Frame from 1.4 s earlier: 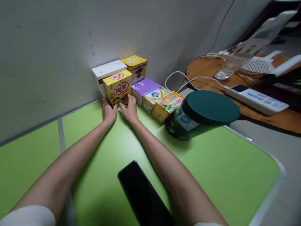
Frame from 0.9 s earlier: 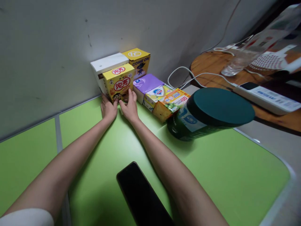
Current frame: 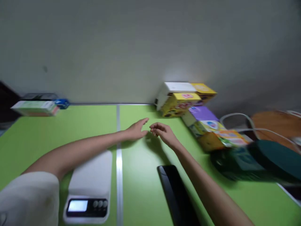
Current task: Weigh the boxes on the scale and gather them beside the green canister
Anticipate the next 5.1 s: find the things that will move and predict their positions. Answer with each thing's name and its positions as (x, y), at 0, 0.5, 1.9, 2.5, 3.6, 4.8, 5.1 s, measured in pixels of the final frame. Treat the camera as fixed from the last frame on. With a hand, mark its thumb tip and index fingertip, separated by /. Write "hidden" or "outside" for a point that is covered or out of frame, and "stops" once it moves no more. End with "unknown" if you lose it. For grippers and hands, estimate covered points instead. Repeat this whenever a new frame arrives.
light green and white toothpaste box: (35, 108) (35, 108) (85, 162) (87, 165) (177, 143) (192, 129) (191, 129)
left hand: (148, 133)/(150, 119) (63, 134)/(71, 125) (54, 197)/(58, 166) (45, 179)/(47, 150) (154, 139)/(155, 123) (195, 139)/(189, 125) (191, 141)/(186, 126)
right hand: (153, 129)/(151, 129) (57, 140)/(50, 136) (103, 172)/(103, 154) (117, 180)/(119, 159) (185, 168)/(193, 160) (198, 146)/(196, 143) (197, 146)/(198, 143)

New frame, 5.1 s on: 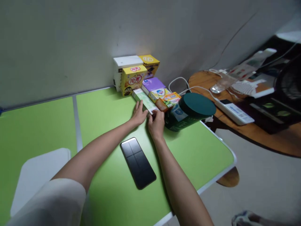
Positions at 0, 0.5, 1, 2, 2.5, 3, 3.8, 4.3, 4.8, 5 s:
light green and white toothpaste box: (145, 102) (140, 105) stops
pink and white toothpaste box: outside outside outside outside (33, 175) (36, 174) (57, 162) (154, 110) (148, 98) (148, 98)
left hand: (146, 112)/(142, 101) (69, 132)/(81, 122) outside outside outside outside (13, 192)/(21, 162) (145, 121)/(140, 107) (151, 110)/(143, 102) (152, 105)/(143, 100)
right hand: (150, 115)/(150, 112) (105, 130)/(104, 127) outside outside (52, 195)/(68, 158) (72, 163)/(77, 152) (84, 165)/(89, 156) (159, 118)/(162, 121) (153, 123)/(154, 111) (149, 124)/(153, 111)

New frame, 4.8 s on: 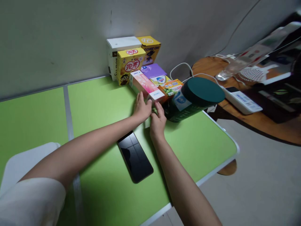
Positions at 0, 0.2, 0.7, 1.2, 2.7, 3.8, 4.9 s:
pink and white toothpaste box: (147, 86) (147, 86) (148, 87) (138, 88) stops
silver and black toothpaste box: hidden hidden hidden hidden outside (24, 173) (101, 122)
left hand: (149, 100)/(141, 92) (151, 94)/(140, 89) (149, 95)/(141, 88) (121, 108)/(126, 105) outside outside (34, 156)/(40, 129)
right hand: (151, 114)/(153, 101) (147, 115)/(151, 100) (144, 116)/(150, 101) (146, 119)/(144, 120) outside (56, 188)/(62, 161) (110, 143)/(117, 128)

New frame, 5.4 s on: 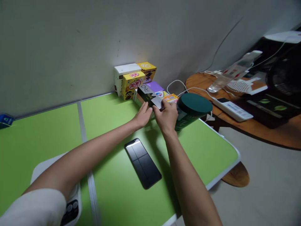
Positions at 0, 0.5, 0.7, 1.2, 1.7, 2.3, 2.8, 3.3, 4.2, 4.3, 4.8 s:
blue toothpaste box: (6, 121) (6, 121) (6, 121) (6, 121) (6, 121) (3, 127) (6, 129) (29, 144) (53, 174) (53, 174) (51, 175)
left hand: (150, 108)/(147, 102) (155, 102)/(147, 99) (154, 102)/(147, 99) (125, 133)/(136, 127) (42, 156)/(53, 147) outside unknown
right hand: (155, 106)/(159, 100) (154, 102)/(157, 97) (153, 102)/(157, 96) (124, 132)/(119, 134) (27, 165)/(21, 163) (20, 135)/(26, 121) (16, 133)/(20, 120) (35, 144)/(45, 130) (92, 169)/(96, 149) (90, 169)/(94, 150) (79, 174)/(76, 151)

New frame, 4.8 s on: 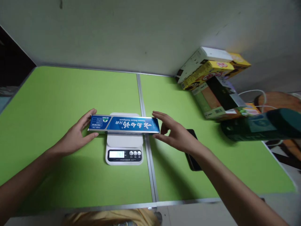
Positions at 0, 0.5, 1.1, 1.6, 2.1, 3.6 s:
blue toothpaste box: (124, 124) (141, 120) (217, 111) (214, 105) (212, 105) (198, 106)
right hand: (154, 134)/(150, 115) (174, 141)/(176, 125) (216, 127)/(224, 125) (218, 124)/(227, 118) (214, 126)/(224, 118) (140, 128)/(140, 118)

